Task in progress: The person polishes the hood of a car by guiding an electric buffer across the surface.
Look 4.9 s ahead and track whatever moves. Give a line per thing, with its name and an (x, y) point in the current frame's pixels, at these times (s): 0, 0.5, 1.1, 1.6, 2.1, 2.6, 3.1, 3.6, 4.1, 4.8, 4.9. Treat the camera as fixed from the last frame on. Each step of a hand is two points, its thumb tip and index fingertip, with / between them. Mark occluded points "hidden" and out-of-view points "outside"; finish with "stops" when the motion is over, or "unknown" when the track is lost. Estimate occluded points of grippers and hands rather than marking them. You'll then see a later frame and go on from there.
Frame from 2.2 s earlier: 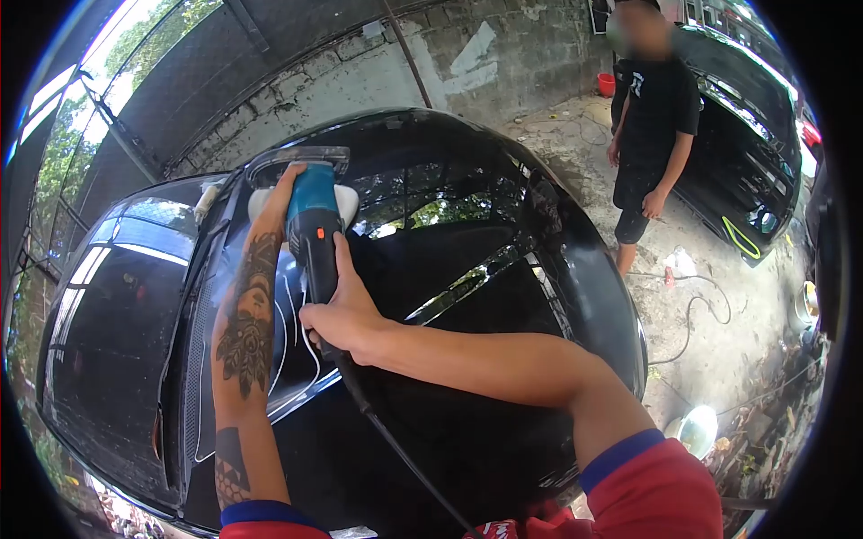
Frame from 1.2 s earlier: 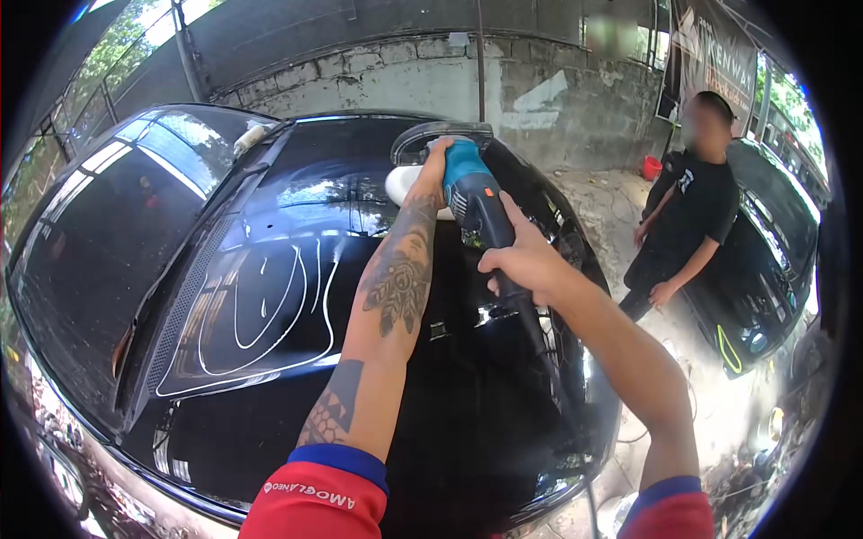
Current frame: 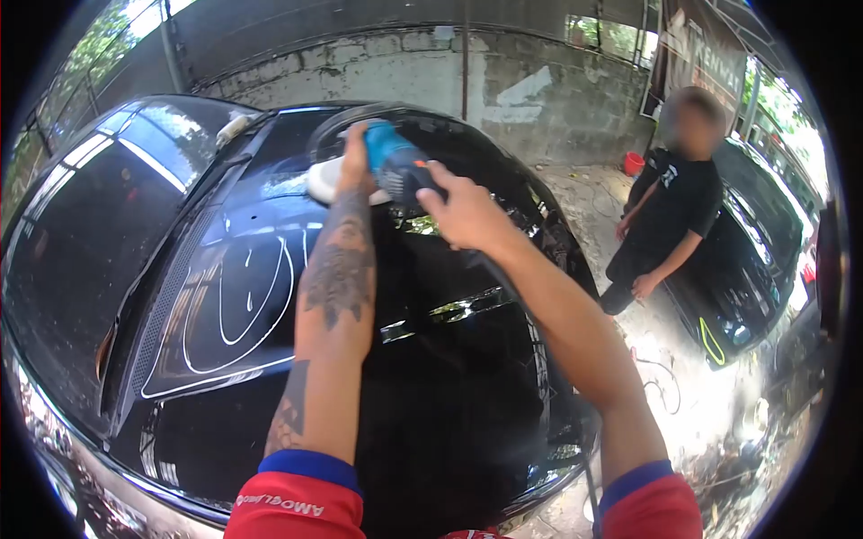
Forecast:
teal and black electric buffer with white pad: (388, 158) (497, 177) (417, 166) (325, 162) (402, 166) (531, 200) (488, 208) (440, 232) (515, 236) (514, 173) (490, 161)
left hand: (363, 120)/(385, 126) (468, 133)/(471, 153) (391, 127)/(401, 152) (299, 130)/(325, 134) (374, 126)/(400, 133) (509, 151)/(506, 174) (462, 156)/(463, 180) (406, 170)/(423, 184) (483, 177)/(482, 199) (492, 132)/(490, 158) (470, 124)/(477, 147)
right hand: (424, 194)/(433, 163) (528, 218)/(535, 196) (448, 214)/(462, 183) (350, 200)/(367, 167) (437, 210)/(450, 176) (564, 252)/(572, 223) (529, 274)/(541, 238) (483, 316)/(504, 262) (550, 314)/(564, 274) (541, 213)/(549, 196) (518, 197)/(528, 179)

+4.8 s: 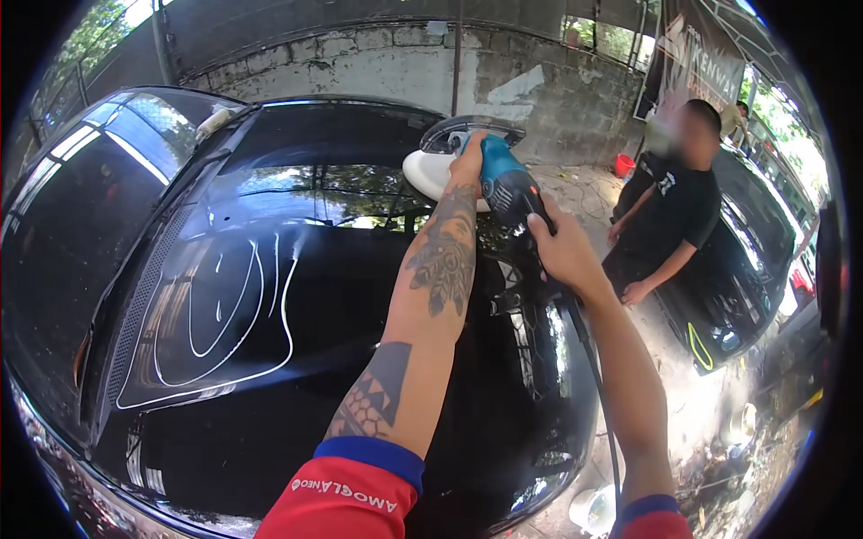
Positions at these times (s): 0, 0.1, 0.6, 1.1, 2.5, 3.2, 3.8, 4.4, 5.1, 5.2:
teal and black electric buffer with white pad: (503, 175) (478, 162) (340, 142) (302, 148) (528, 183) (353, 154) (354, 161) (534, 190) (510, 221) (487, 219)
left hand: (481, 131)/(478, 158) (458, 122)/(465, 146) (320, 104)/(346, 115) (280, 116)/(308, 126) (508, 141)/(506, 162) (328, 115)/(352, 124) (326, 121)/(354, 132) (506, 144)/(507, 163) (483, 163)/(483, 185) (458, 159)/(458, 184)
right hand: (532, 220)/(541, 201) (507, 202)/(518, 182) (359, 168)/(378, 142) (321, 181)/(340, 153) (560, 229)/(567, 209) (383, 197)/(396, 161) (389, 212)/(405, 175) (564, 237)/(570, 214) (554, 292)/(566, 252) (532, 292)/(544, 252)

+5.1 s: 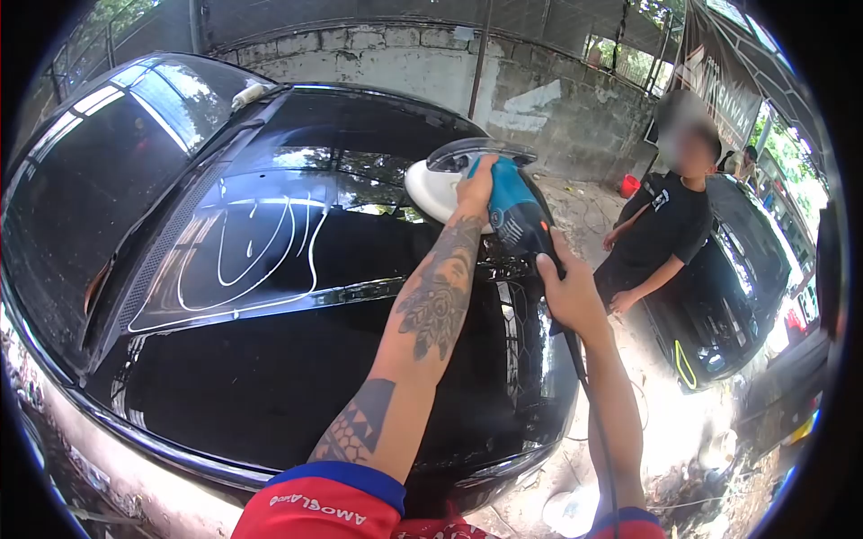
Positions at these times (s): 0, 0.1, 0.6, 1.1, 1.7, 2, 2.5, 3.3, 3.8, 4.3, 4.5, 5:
teal and black electric buffer with white pad: (510, 202) (490, 198) (412, 160) (359, 133) (518, 180) (563, 228) (515, 237) (481, 208) (556, 230) (529, 194) (475, 167) (353, 131)
left hand: (492, 154)/(490, 174) (472, 148)/(469, 171) (386, 120)/(400, 135) (340, 99)/(363, 111) (499, 137)/(507, 154) (550, 182)/(534, 200) (496, 179)/(489, 201) (456, 154)/(469, 167) (541, 183)/(540, 201) (521, 179)/(514, 160) (455, 128)/(461, 148) (340, 95)/(363, 106)
right hand: (541, 258)/(554, 230) (523, 255)/(535, 227) (439, 207)/(454, 180) (381, 167)/(400, 142) (540, 222)/(551, 203) (588, 278)/(599, 253) (546, 310)/(561, 274) (504, 288)/(516, 241) (573, 301)/(590, 257) (542, 255)/(554, 219) (494, 217)/(505, 185) (374, 166)/(388, 136)

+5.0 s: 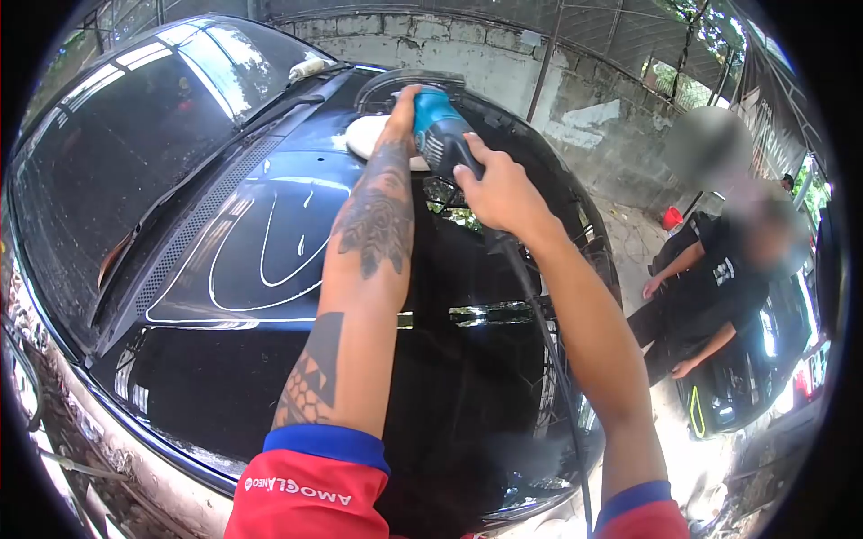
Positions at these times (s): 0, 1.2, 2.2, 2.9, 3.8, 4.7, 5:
teal and black electric buffer with white pad: (434, 125) (572, 183) (391, 100) (488, 113) (426, 96) (402, 103) (444, 113)
left hand: (420, 84)/(443, 100) (558, 140)/(546, 162) (376, 101)/(352, 118) (112, 372)/(99, 346) unknown
right hand: (462, 171)/(477, 139) (595, 230)/(603, 200) (416, 118)/(426, 95) (508, 132)/(517, 116) (443, 108)/(455, 95) (428, 115)/(440, 97) (475, 133)/(486, 114)

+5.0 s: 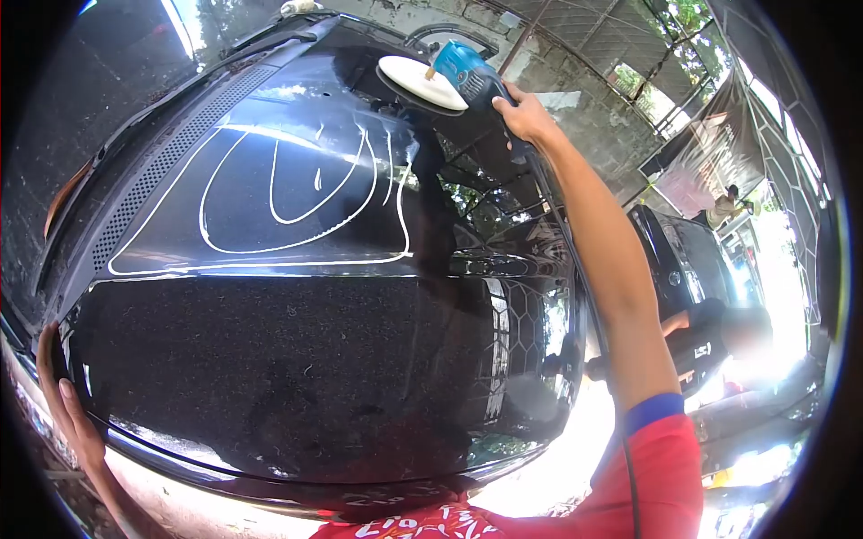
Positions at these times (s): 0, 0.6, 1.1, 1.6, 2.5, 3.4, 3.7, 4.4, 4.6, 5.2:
teal and black electric buffer with white pad: (464, 75) (548, 140) (519, 123) (442, 73) (541, 134) (492, 92) (469, 76) (452, 65) (480, 83) (442, 53)
left hand: (61, 378)/(45, 326) (65, 373)/(44, 325) (63, 366)/(45, 324) (64, 368)/(46, 325) (321, 208)/(316, 103) (488, 72)/(473, 84) (461, 59)/(433, 75) (447, 39)/(426, 60) (473, 56)/(449, 75) (453, 35)/(401, 47)
right hand: (494, 101)/(502, 86) (569, 170)/(579, 153) (546, 158)/(559, 139) (470, 99)/(484, 83) (563, 168)/(572, 151) (524, 141)/(530, 111) (507, 121)/(509, 92) (482, 107)/(490, 75) (508, 121)/(521, 91) (475, 77)/(474, 61)

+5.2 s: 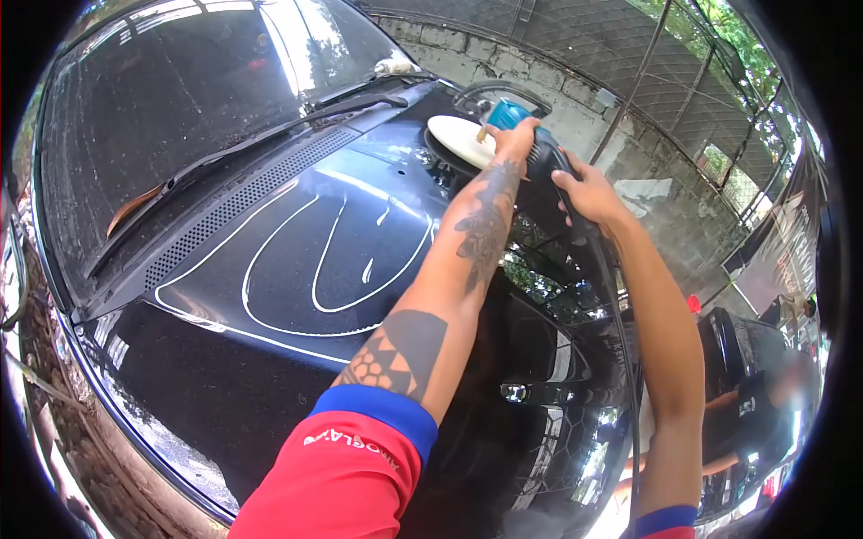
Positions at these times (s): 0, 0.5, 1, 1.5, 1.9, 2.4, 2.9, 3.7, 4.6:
teal and black electric buffer with white pad: (526, 139) (481, 115) (465, 137) (452, 130) (497, 133) (435, 100) (423, 94) (483, 115) (552, 158)
left hand: (538, 119)/(487, 127) (486, 93)/(431, 117) (461, 98)/(414, 148) (430, 75)/(385, 164) (475, 89)/(444, 155) (408, 63)/(389, 136) (398, 60)/(391, 127) (457, 77)/(440, 136) (530, 113)/(504, 158)
right hand: (556, 172)/(558, 151) (524, 153)/(521, 125) (541, 199)/(535, 146) (575, 184)/(548, 126) (612, 186)/(582, 125) (558, 131)/(523, 75) (555, 116)/(514, 64) (575, 147)/(552, 97) (632, 213)/(617, 164)

